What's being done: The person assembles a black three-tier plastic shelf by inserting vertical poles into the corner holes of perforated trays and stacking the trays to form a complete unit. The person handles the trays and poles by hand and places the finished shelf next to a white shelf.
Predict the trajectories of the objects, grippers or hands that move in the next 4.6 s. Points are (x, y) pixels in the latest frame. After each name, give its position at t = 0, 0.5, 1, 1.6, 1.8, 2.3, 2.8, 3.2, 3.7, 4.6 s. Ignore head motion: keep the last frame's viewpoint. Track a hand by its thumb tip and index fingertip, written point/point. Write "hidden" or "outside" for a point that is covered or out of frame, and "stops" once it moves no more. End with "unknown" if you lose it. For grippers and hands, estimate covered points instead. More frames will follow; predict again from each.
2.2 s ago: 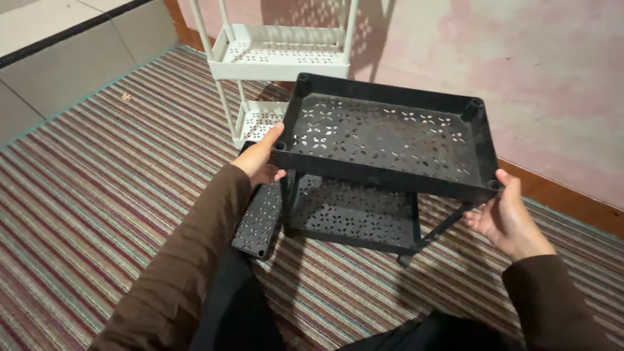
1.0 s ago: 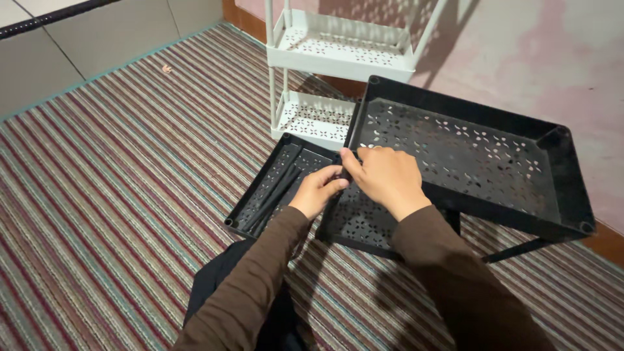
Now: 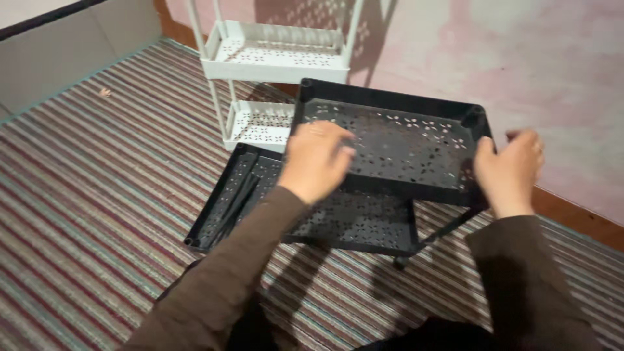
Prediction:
black two-tier wheeled shelf: (380, 164) (372, 160) (390, 163) (455, 161) (431, 143) (417, 129) (412, 132) (413, 130) (413, 128) (402, 133)
left hand: (347, 153)/(344, 139) (478, 180)/(454, 178) (480, 199)/(453, 194) (412, 152)/(409, 141) (405, 154)/(404, 140) (412, 187)/(406, 178) (410, 197)/(405, 188) stops
right hand: (485, 135)/(504, 138) (495, 145)/(488, 164) (512, 173)/(487, 193) (424, 179)/(403, 180) (383, 193)/(369, 193) (428, 133)/(433, 135) (396, 156)/(419, 162) (397, 157)/(421, 166) (405, 149)/(423, 163) (401, 153)/(421, 166)

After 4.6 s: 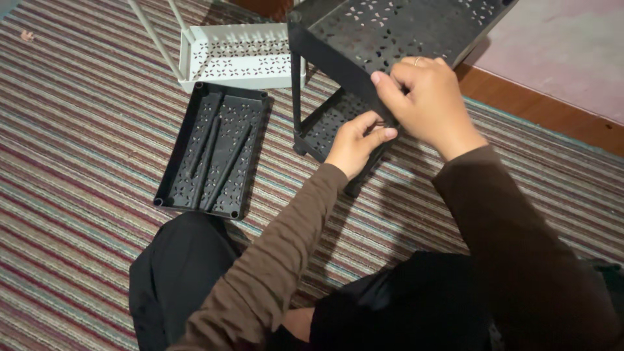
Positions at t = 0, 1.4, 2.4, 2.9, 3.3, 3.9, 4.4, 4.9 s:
black two-tier wheeled shelf: (380, 49) (349, 62) (370, 78) (372, 76) (372, 77) (372, 72) (370, 73) (373, 66)
left hand: (393, 134)/(391, 130) (252, 25)/(250, 57) (247, 23)/(246, 51) (251, 24)/(249, 48) (249, 25)/(251, 55) (251, 27)/(251, 48) (247, 28)/(249, 62) outside/(255, 8)
right hand: (378, 78)/(406, 95) (497, 22)/(500, 42) (503, 85)/(499, 105) (518, 73)/(499, 90) (500, 121)/(500, 103) (567, 46)/(499, 86) (532, 39)/(513, 88) (535, 22)/(500, 60)

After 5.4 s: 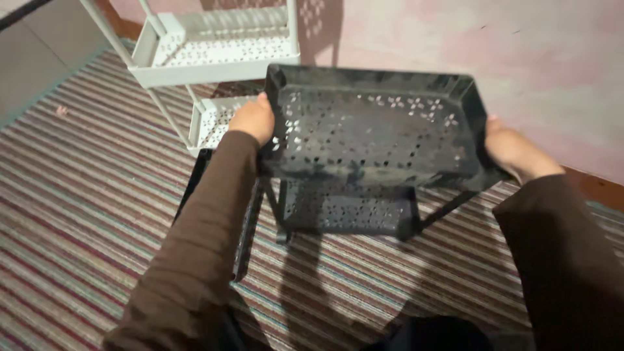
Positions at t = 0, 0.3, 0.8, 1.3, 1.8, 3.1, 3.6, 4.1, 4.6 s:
black two-tier wheeled shelf: (363, 151) (360, 172) (362, 172) (360, 166) stops
black plastic pole: hidden hidden hidden (220, 226) (231, 215) outside (202, 14) (190, 15) (206, 13)
left hand: (264, 98)/(261, 113) (260, 111)/(258, 118) (251, 93)/(254, 113) (222, 180)/(212, 186) (218, 246)/(216, 245) (211, 114)/(225, 97) (218, 103)/(222, 76) (207, 107)/(207, 86) (212, 182)/(209, 178)
right hand: (494, 112)/(487, 132) (499, 137)/(481, 159) (491, 110)/(491, 132) (342, 177)/(344, 168) (266, 208)/(265, 176) (215, 110)/(217, 94) (221, 129)/(212, 109) (217, 137)/(215, 118) (207, 119)/(217, 107)

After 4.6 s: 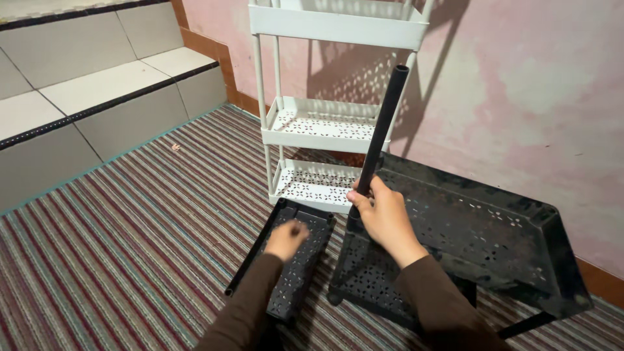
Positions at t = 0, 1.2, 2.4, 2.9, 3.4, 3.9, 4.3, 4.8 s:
black plastic pole: hidden (317, 257) outside outside outside outside stops
left hand: (309, 232)/(304, 227) (294, 247)/(293, 242) outside outside outside (535, 254)/(536, 228) (305, 231)/(305, 218) (275, 268)/(270, 260)
right hand: (351, 193)/(357, 186) (353, 264)/(350, 244) outside outside outside (577, 264)/(615, 248) (313, 249)/(315, 233) (283, 261)/(282, 251)

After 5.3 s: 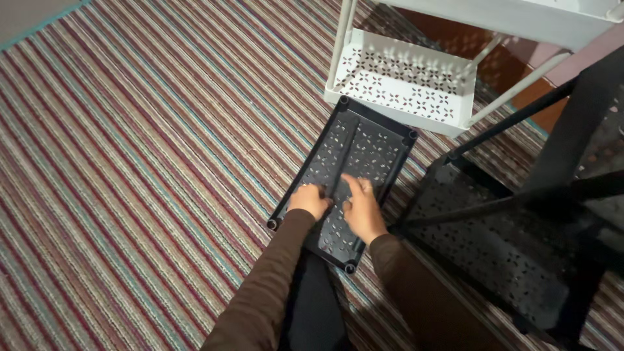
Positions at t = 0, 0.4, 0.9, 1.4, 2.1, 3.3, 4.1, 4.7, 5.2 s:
black two-tier wheeled shelf: (556, 200) (556, 200) (556, 200) outside (555, 221) outside outside stops
black plastic pole: (343, 161) (355, 165) (375, 163) (396, 167) (414, 172) (432, 151) (619, 84) outside outside
left hand: (327, 202)/(321, 195) (354, 212)/(349, 211) (368, 213)/(355, 212) (382, 217)/(361, 218) (394, 218)/(379, 222) (394, 221)/(392, 216) (492, 228)/(490, 203) (541, 231)/(552, 186) (502, 251)/(509, 216)
right hand: (350, 203)/(346, 177) (363, 193)/(353, 163) (440, 256)/(477, 269) (473, 271)/(543, 293) (566, 339)/(575, 337) outside outside (612, 234)/outside (570, 265)/(597, 216)

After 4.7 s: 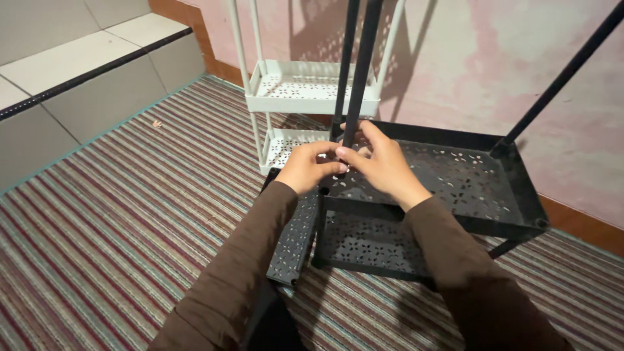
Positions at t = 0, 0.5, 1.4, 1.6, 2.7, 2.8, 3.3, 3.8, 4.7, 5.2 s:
black plastic pole: (361, 78) (345, 92) (342, 95) (344, 92) (335, 93) stops
black plastic pole: hidden hidden hidden hidden hidden hidden hidden (294, 222) (494, 72) (590, 115)
left hand: (343, 171)/(344, 152) (328, 183)/(329, 169) (347, 137)/(347, 128) (345, 135)/(344, 129) (292, 172)/(293, 170) (296, 206)/(294, 206) (308, 245)/(304, 244) (300, 214)/(284, 217) (485, 149)/(488, 141) (563, 190)/(568, 174)
right hand: (341, 152)/(344, 131) (327, 165)/(334, 148) (331, 170)/(331, 160) (327, 170)/(330, 159) (327, 172)/(340, 147) (349, 191)/(357, 170) (460, 199)/(463, 193) (524, 184)/(532, 170) (528, 205)/(538, 192) (612, 183)/(597, 170)

